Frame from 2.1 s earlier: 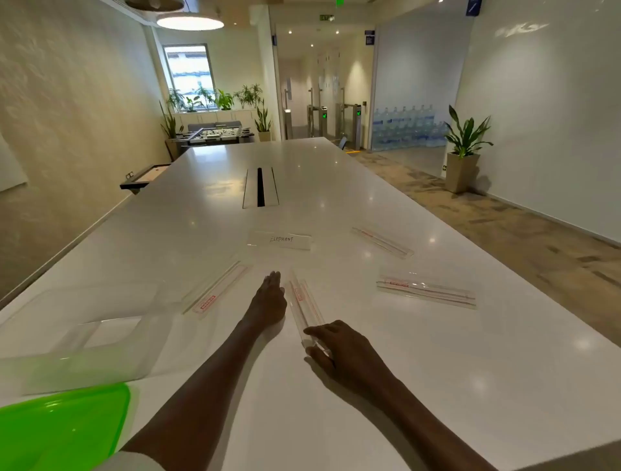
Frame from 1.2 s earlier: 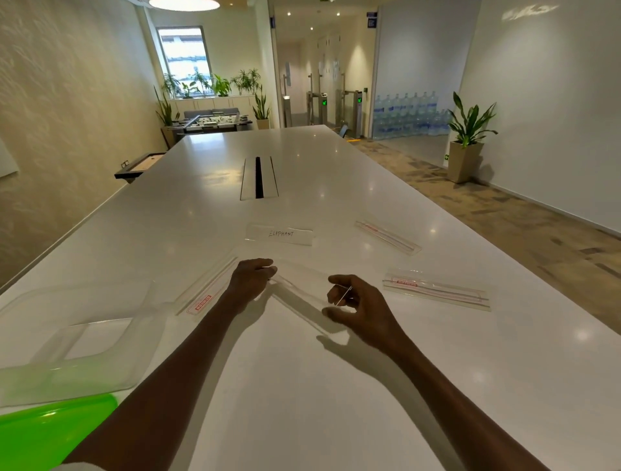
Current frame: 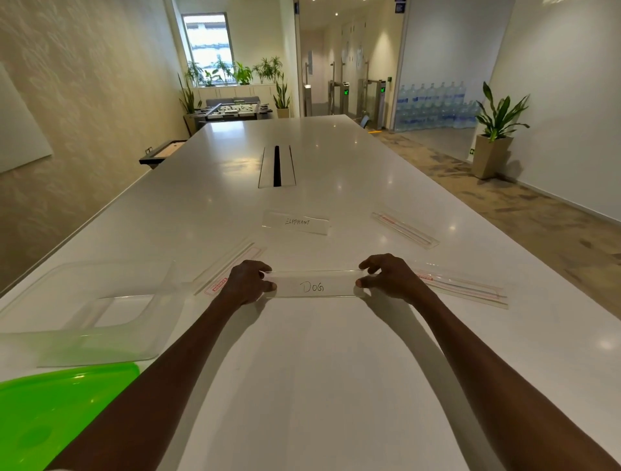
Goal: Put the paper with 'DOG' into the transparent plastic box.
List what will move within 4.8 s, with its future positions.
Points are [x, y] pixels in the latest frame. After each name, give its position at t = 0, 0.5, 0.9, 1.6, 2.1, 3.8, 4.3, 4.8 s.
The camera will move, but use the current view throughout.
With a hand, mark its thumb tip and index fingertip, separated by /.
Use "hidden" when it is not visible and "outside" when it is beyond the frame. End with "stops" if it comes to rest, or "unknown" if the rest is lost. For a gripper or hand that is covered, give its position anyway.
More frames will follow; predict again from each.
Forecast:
clear name card marked DOG: [313, 285] [313, 285] [313, 286] [297, 264] [185, 250] [51, 337] [53, 343] [54, 348]
left hand: [274, 288]/[268, 271] [273, 291]/[275, 272] [275, 292]/[276, 273] [247, 272]/[248, 249] [135, 262]/[142, 233] [35, 320]/[53, 315] unknown
right hand: [357, 283]/[361, 270] [354, 291]/[351, 272] [354, 293]/[350, 272] [336, 269]/[334, 246] [243, 253]/[246, 227] [143, 299]/[133, 308] unknown

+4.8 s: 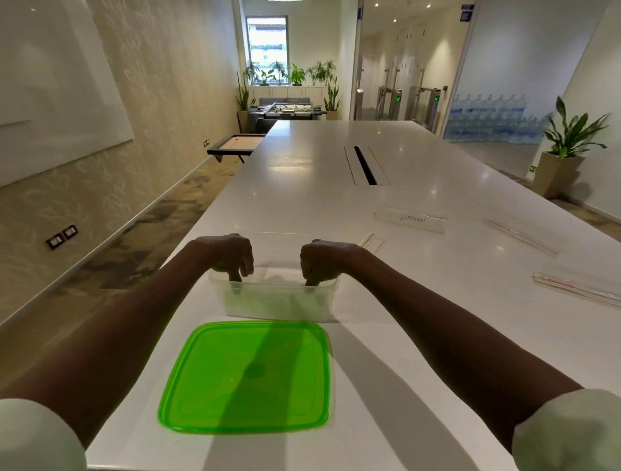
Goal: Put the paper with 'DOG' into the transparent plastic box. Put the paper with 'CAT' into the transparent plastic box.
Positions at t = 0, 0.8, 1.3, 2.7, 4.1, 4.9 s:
clear name card marked CAT: [371, 245] [371, 245] [371, 245] [395, 244] [421, 266] [414, 266]
left hand: [240, 281]/[244, 277] [345, 215]/[341, 217] [362, 241]/[359, 242] [395, 247]/[381, 254] [385, 265]/[378, 233] [387, 268]/[382, 247]
right hand: [307, 282]/[316, 280] [390, 222]/[386, 223] [416, 237]/[408, 240] [396, 248]/[394, 245] [416, 258]/[412, 255] [421, 261]/[423, 261]

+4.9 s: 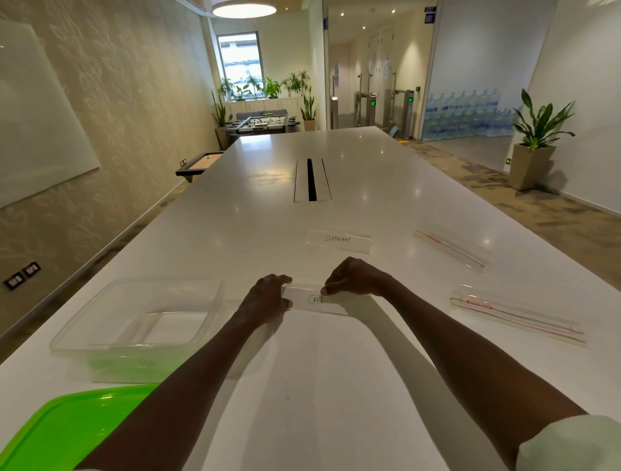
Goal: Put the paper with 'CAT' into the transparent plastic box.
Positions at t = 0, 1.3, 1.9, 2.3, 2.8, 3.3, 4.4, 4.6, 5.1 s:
clear name card marked CAT: [316, 299] [314, 287] [242, 263] [168, 274] [145, 297] [158, 317] [161, 326] stops
left hand: [291, 303]/[289, 278] [276, 291]/[282, 275] [193, 268]/[201, 248] [117, 277]/[129, 254] [99, 299]/[114, 279] [115, 323]/[130, 302] [145, 292]/[139, 286] [159, 264]/[156, 260] [234, 252]/[236, 237]
right hand: [324, 293]/[330, 292] [355, 295]/[354, 283] [285, 267]/[289, 247] [211, 279]/[218, 257] [186, 303]/[196, 282] [198, 322]/[200, 299] [177, 295]/[189, 279] [185, 272]/[199, 265] [279, 262]/[287, 256]

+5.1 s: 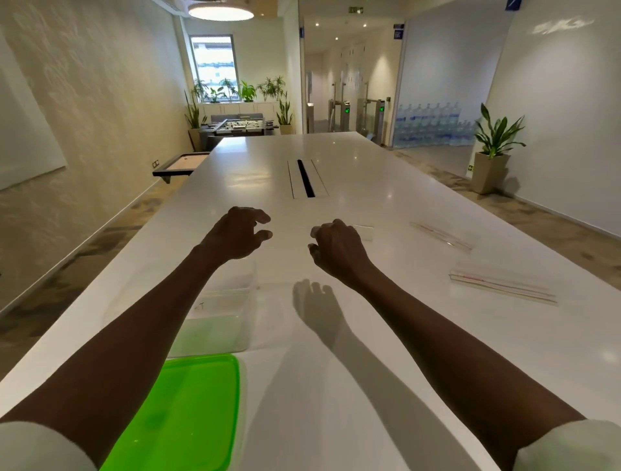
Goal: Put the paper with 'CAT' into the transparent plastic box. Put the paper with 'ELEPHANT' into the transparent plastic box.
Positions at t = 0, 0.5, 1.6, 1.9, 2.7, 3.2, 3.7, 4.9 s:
clear name card marked ELEPHANT: [359, 233] [359, 233] [347, 230] [347, 231] [345, 237] [343, 238] [341, 231] [228, 239]
left hand: [270, 234]/[268, 221] [310, 238]/[308, 229] [325, 229]/[327, 211] [329, 228]/[335, 210] [321, 234]/[323, 224] [319, 240]/[319, 228] [317, 234]/[315, 224] [184, 249]/[192, 231]
right hand: [313, 241]/[317, 237] [379, 243]/[379, 240] [373, 235]/[375, 225] [369, 237]/[372, 230] [373, 239]/[369, 230] [368, 241]/[365, 231] [366, 235]/[363, 226] [264, 244]/[269, 224]

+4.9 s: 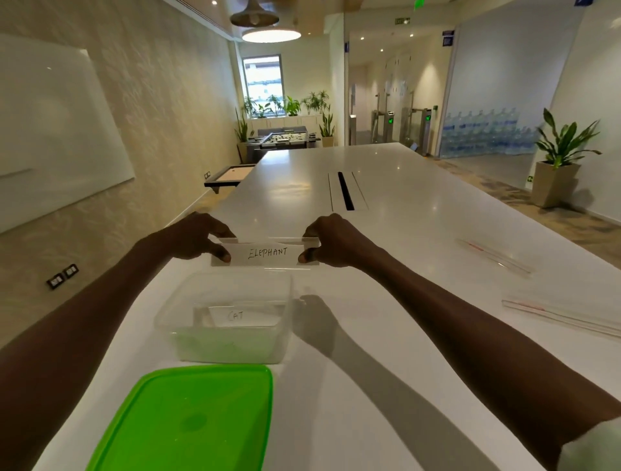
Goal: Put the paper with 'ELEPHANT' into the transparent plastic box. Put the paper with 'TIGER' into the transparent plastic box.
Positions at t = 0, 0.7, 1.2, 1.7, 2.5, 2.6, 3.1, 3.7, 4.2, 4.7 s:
clear name card marked ELEPHANT: [267, 253] [227, 306] [228, 323] [228, 340] [230, 339] [230, 339] hidden hidden hidden hidden
clear name card marked TIGER: [565, 315] [565, 315] [565, 315] [565, 315] [565, 315] [565, 315] [565, 315] [565, 315] [549, 308] [551, 304]
left hand: [226, 261]/[234, 244] [188, 313]/[199, 293] unknown
right hand: [301, 259]/[306, 240] [258, 317]/[268, 299] unknown

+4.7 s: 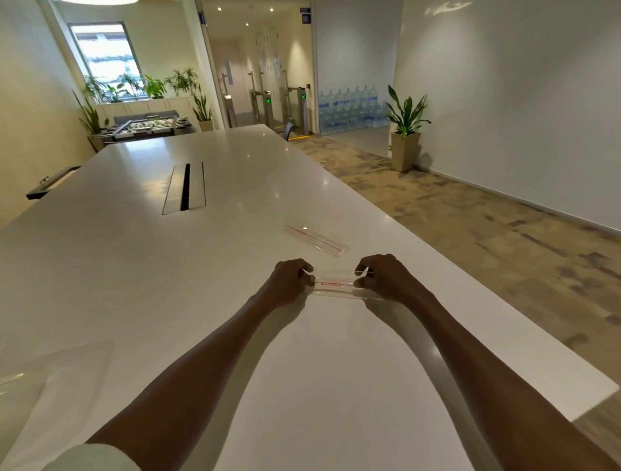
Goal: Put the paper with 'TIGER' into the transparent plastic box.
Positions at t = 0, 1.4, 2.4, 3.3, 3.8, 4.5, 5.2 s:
clear name card marked TIGER: [336, 285] [308, 289] [311, 288] [284, 279] [194, 278] [53, 317] outside
left hand: [305, 277]/[308, 273] [277, 279]/[277, 273] [283, 296]/[285, 269] [243, 291]/[244, 267] [110, 304]/[117, 276] outside outside
right hand: [357, 285]/[358, 277] [332, 295]/[330, 278] [349, 293]/[346, 277] [313, 286]/[312, 269] [203, 291]/[208, 278] [18, 343]/[24, 319] outside

